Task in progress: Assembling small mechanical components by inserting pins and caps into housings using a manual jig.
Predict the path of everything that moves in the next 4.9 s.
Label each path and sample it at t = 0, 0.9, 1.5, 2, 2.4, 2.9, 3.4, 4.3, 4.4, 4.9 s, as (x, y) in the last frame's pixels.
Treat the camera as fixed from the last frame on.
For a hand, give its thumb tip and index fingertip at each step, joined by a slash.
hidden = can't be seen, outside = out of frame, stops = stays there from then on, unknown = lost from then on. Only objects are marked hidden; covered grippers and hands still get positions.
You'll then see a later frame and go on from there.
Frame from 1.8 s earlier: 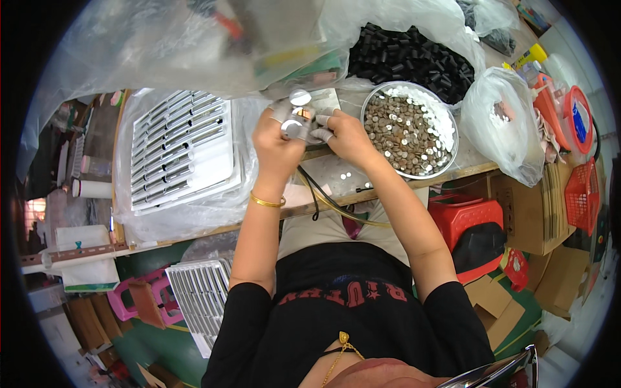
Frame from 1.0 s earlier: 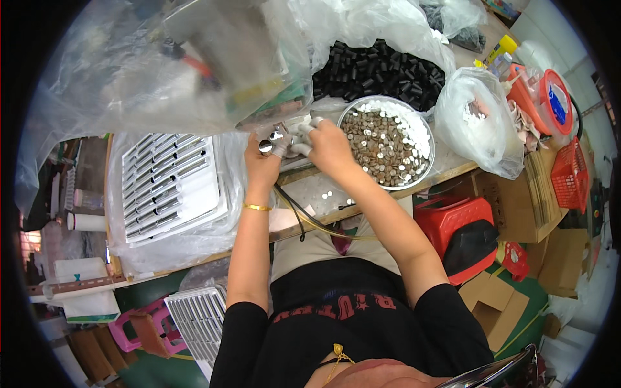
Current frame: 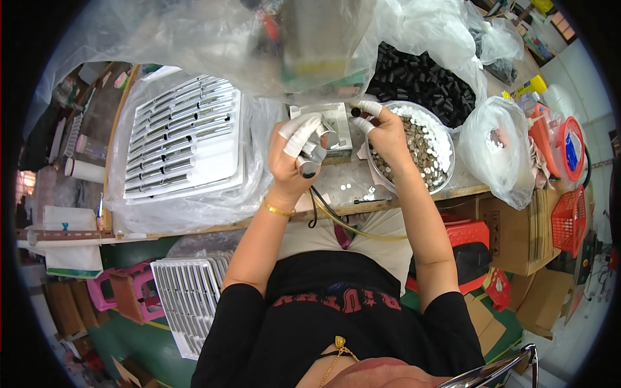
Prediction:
chrome tube: (325, 136) (325, 166) stops
chrome tube: (313, 150) (300, 171) (297, 158) (312, 141) (314, 136) (279, 129) (303, 117) (322, 118) (321, 111) (324, 112)
chrome tube: (307, 167) (291, 177) (298, 163) (303, 151) (307, 143) (268, 144) (286, 139) (312, 131) (310, 120) (316, 117)
black plastic insert: (356, 113) (326, 122) (326, 122) (326, 122) (326, 122) (326, 122) (326, 122) hidden hidden hidden
left hand: (321, 140)/(319, 121) (311, 168)/(309, 158) (297, 159)/(297, 145) (316, 146)/(310, 138) (319, 143)/(311, 135) (281, 122)/(281, 112) (315, 118)/(306, 112) (329, 130)/(321, 122) (326, 121)/(317, 112) (330, 119)/(322, 105)
right hand: (351, 121)/(351, 103) (343, 130)/(346, 115) (429, 153)/(432, 152) (435, 155)/(434, 154) (391, 136)/(389, 126) (346, 130)/(331, 116) (350, 128)/(346, 116) (326, 142)/(329, 131) (324, 137)/(329, 124) (407, 98)/(405, 92)

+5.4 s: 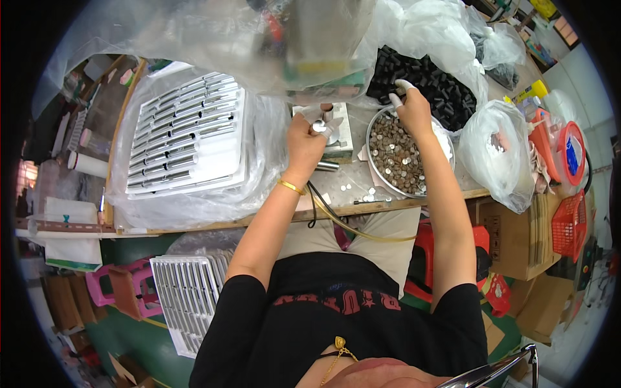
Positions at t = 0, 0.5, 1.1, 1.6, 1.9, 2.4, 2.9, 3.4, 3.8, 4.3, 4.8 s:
chrome tube: (327, 113) (332, 184) hidden hidden hidden (334, 178) stops
chrome tube: (318, 127) (329, 171) (318, 168) (324, 171) (323, 168) (283, 125) (285, 112) (283, 116) (282, 118) (280, 118) (308, 115)
black plastic insert: (400, 92) (358, 116) (333, 113) (328, 116) (328, 116) (328, 116) (328, 116) (328, 116) (328, 116) (328, 116) hidden
left hand: (335, 126)/(325, 113) (324, 182)/(325, 178) (318, 173)/(324, 152) (324, 171)/(327, 161) (326, 169)/(328, 159) (286, 123)/(282, 116) (291, 110)/(288, 105) (288, 115)/(285, 110) (287, 116)/(284, 111) (288, 118)/(280, 109) (319, 124)/(309, 114)
right hand: (392, 97)/(394, 87) (355, 125)/(356, 109) (330, 123)/(332, 109) (431, 155)/(433, 152) (432, 155)/(430, 150) (339, 114)/(340, 106) (331, 107)/(331, 98) (334, 116)/(335, 105) (336, 120)/(340, 105) (326, 140)/(331, 130) (323, 147)/(326, 138)

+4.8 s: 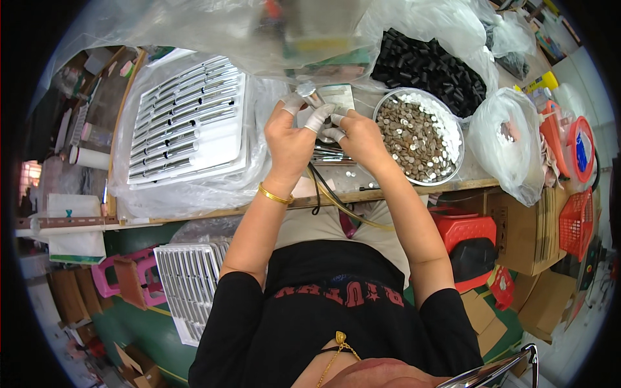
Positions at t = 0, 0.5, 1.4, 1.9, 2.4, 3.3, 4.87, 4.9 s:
chrome tube: (311, 98) (329, 100) (330, 131) (346, 159) (346, 159) (346, 159) hidden hidden
black plastic insert: hidden hidden hidden (367, 91) (340, 110) stops
left hand: (324, 107)/(313, 97) (335, 105)/(329, 94) (336, 138)/(331, 121) (352, 140)/(339, 122) (346, 129)/(328, 119) (328, 133)/(314, 114) (331, 125)/(327, 109) (331, 124)/(328, 107)
right hand: (328, 131)/(332, 122) (352, 118)/(358, 101) (365, 91)/(365, 78) (366, 100)/(365, 86) (363, 124)/(367, 105) (447, 156)/(448, 155) (366, 120)/(345, 101) (365, 119)/(344, 101)

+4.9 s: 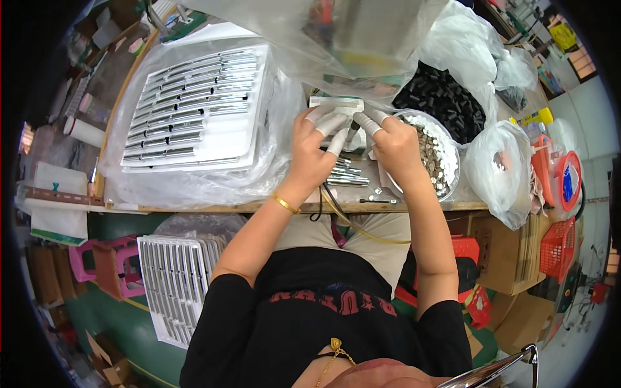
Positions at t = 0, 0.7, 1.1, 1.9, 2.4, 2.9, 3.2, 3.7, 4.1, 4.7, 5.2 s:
chrome tube: hidden hidden hidden (234, 87) (406, 126) (382, 107) (367, 119) (347, 110) (341, 110) (340, 114) (360, 154)
bunch of chrome tubes: hidden (229, 97) (229, 97) (228, 92) (333, 146) (344, 151) (346, 158) (332, 143) (316, 140) (329, 136) (339, 175)
left hand: (342, 135)/(343, 118) (293, 121)/(292, 103) (235, 115)/(234, 84) (236, 106)/(219, 109) (335, 153)/(329, 145) (333, 151)/(332, 146) (335, 158)/(334, 149) (323, 146)/(324, 137) (321, 136)/(317, 129) (335, 135)/(334, 121) (339, 161)/(349, 145)
right hand: (376, 134)/(360, 115) (364, 127)/(363, 120) (366, 131)/(367, 118) (352, 164)/(353, 148) (378, 131)/(383, 117) (364, 117)/(361, 102) (358, 136)/(360, 119) (341, 126)/(342, 105) (342, 118)/(343, 105) (340, 126)/(341, 108) (349, 135)/(349, 115)

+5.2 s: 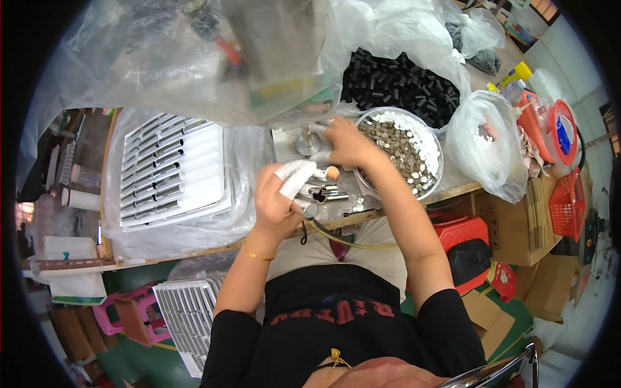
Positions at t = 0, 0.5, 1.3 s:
bunch of chrome tubes: (307, 202) (294, 167) (304, 158)
left hand: (306, 185)/(309, 169) (302, 168)/(296, 163) (303, 163)/(297, 153)
right hand: (319, 151)/(316, 130) (335, 99)/(332, 93) (309, 145)/(308, 126)

